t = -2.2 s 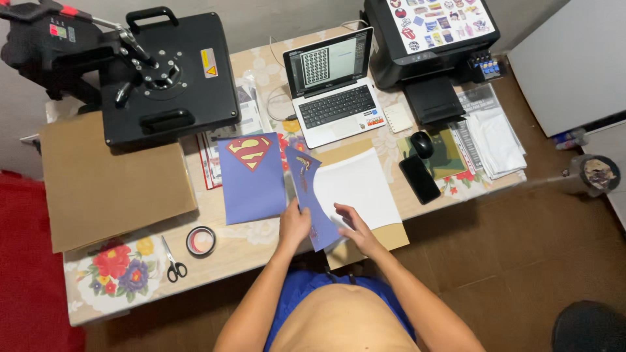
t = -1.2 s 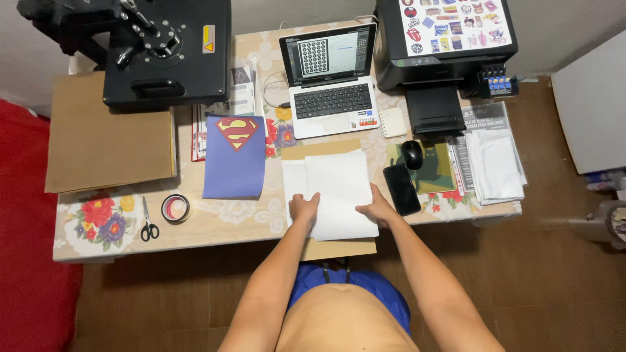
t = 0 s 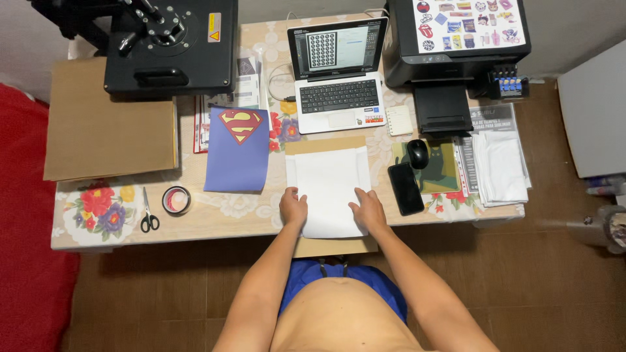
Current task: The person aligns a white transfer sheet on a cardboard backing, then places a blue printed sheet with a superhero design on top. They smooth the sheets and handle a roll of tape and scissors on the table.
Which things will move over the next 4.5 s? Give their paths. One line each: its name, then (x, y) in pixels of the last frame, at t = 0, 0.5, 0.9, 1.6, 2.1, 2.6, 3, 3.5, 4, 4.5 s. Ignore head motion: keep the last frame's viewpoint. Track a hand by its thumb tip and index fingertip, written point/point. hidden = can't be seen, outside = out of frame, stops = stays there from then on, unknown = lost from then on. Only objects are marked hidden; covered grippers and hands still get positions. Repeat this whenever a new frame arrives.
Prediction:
left hand: (305, 197)/(297, 191) (309, 199)/(299, 188) (332, 249)/(328, 216) (340, 242)/(339, 222) (331, 224)/(333, 218) (336, 213)/(332, 213) (323, 227)/(328, 223) (326, 236)/(329, 231) (327, 238)/(330, 230) (327, 239)/(323, 222)
right hand: (351, 203)/(358, 190) (350, 206)/(359, 190) (349, 213)/(359, 190) (356, 212)/(364, 190) (365, 211)/(361, 194) (357, 212)/(356, 213) (355, 215)/(356, 217) (359, 235)/(361, 232) (360, 237)/(359, 229) (359, 236)/(359, 220)

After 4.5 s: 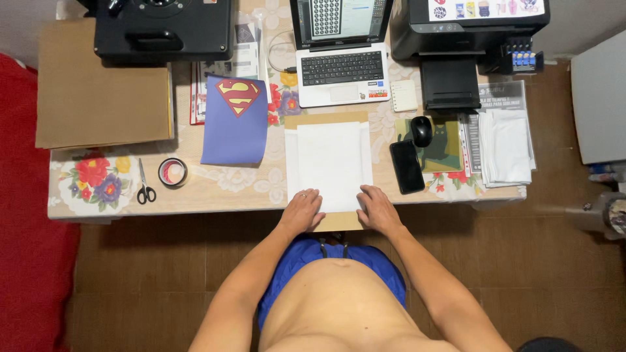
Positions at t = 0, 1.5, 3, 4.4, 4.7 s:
blue Superman figure print sheet with white back: (330, 166) (252, 148) (241, 147) stops
left hand: (325, 214)/(322, 197) (226, 123)/(220, 117) (308, 132)/(305, 130) (301, 130)/(299, 133) (298, 131)/(298, 130)
right hand: (358, 212)/(358, 196) (352, 143)/(355, 131) (345, 124)/(349, 125) (351, 125)/(355, 122) (355, 127)/(361, 127)

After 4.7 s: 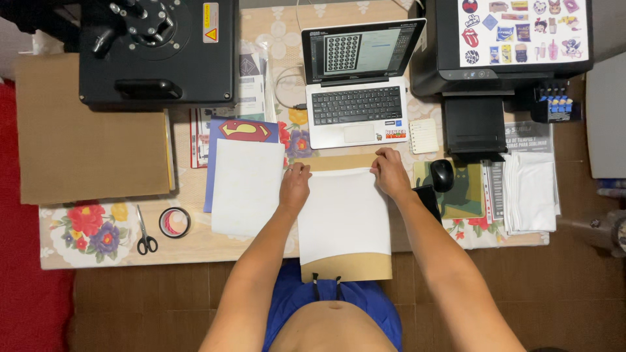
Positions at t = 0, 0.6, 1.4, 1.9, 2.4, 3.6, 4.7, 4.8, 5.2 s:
left hand: (309, 173)/(308, 171) (300, 167)/(298, 171) (305, 176)/(302, 175) (317, 198)/(304, 180) (318, 204)/(304, 182) (335, 262)/(332, 256) (334, 255)/(331, 254) (335, 256)/(332, 254) (333, 261)/(330, 258)
right hand: (370, 169)/(375, 168) (373, 160)/(378, 163) (373, 169)/(373, 169) (361, 189)/(368, 175) (355, 199)/(367, 179) (363, 259)/(361, 256) (362, 254)/(362, 254) (363, 255)/(363, 256) (363, 258)/(365, 259)

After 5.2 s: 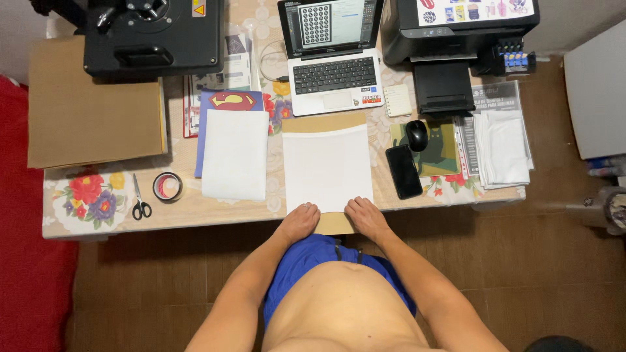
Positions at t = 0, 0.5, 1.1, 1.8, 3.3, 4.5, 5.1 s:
blue Superman figure print sheet with white back: (235, 154) (235, 154) (235, 154) (234, 153) (317, 153) (326, 173) (328, 173)
left hand: (319, 215)/(317, 213) (320, 216)/(317, 213) (325, 226)/(328, 207) (230, 175)/(203, 166) (277, 175)/(275, 168) (330, 167)/(327, 146) (338, 156)/(329, 137)
right hand: (348, 211)/(350, 213) (345, 211)/(348, 211) (338, 215)/(335, 208) (342, 221)/(340, 203) (347, 172)/(346, 162) (355, 198)/(358, 181) (356, 208)/(359, 188)

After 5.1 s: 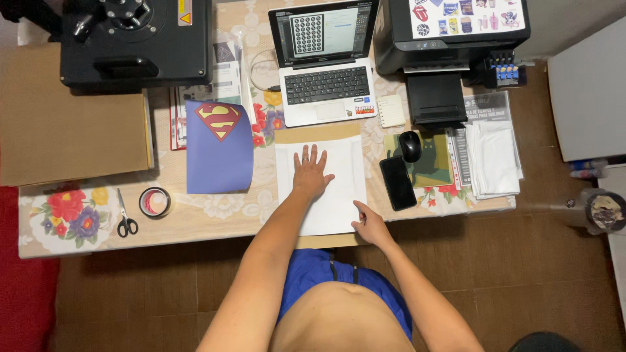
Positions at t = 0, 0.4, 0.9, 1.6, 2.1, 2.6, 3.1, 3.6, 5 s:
left hand: (334, 174)/(325, 154) (318, 154)/(316, 153) (314, 147)/(315, 143) (310, 148)/(311, 142) (311, 149)/(310, 142) (310, 148)/(311, 142) (311, 145)/(312, 141) (312, 144)/(311, 140) (311, 141)/(309, 135)
right hand: (352, 224)/(356, 204) (352, 222)/(356, 203) (352, 219)/(356, 201) (352, 218)/(355, 199) (352, 220)/(356, 201) (352, 222)/(355, 201) (354, 220)/(356, 201) (355, 222)/(352, 208) (318, 249)/(308, 223)

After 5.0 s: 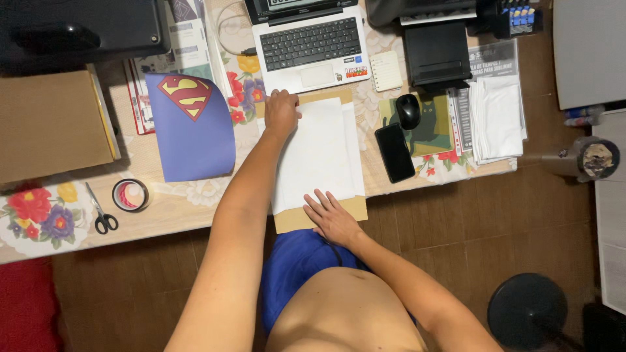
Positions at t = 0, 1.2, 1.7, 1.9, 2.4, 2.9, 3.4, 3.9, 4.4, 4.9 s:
blue Superman figure print sheet with white back: (315, 154) (310, 156) (312, 156) (314, 155) (313, 158) (300, 178) (318, 189) (309, 176) (318, 159) (324, 158)
left hand: (298, 114)/(295, 107) (328, 151)/(315, 125) (313, 158)/(299, 136) (326, 160)/(312, 137) (320, 150)/(309, 134) (270, 168)/(281, 161) (265, 151)/(284, 150) (279, 154)/(279, 149) (285, 172)/(278, 157) (287, 167)/(280, 156)
right hand: (314, 231)/(302, 206) (325, 211)/(333, 186) (340, 161)/(353, 140) (336, 134)/(352, 124) (318, 132)/(336, 124) (278, 197)/(268, 184) (333, 168)/(344, 148) (336, 172)/(341, 161) (343, 168)/(339, 148) (350, 176)/(349, 157)

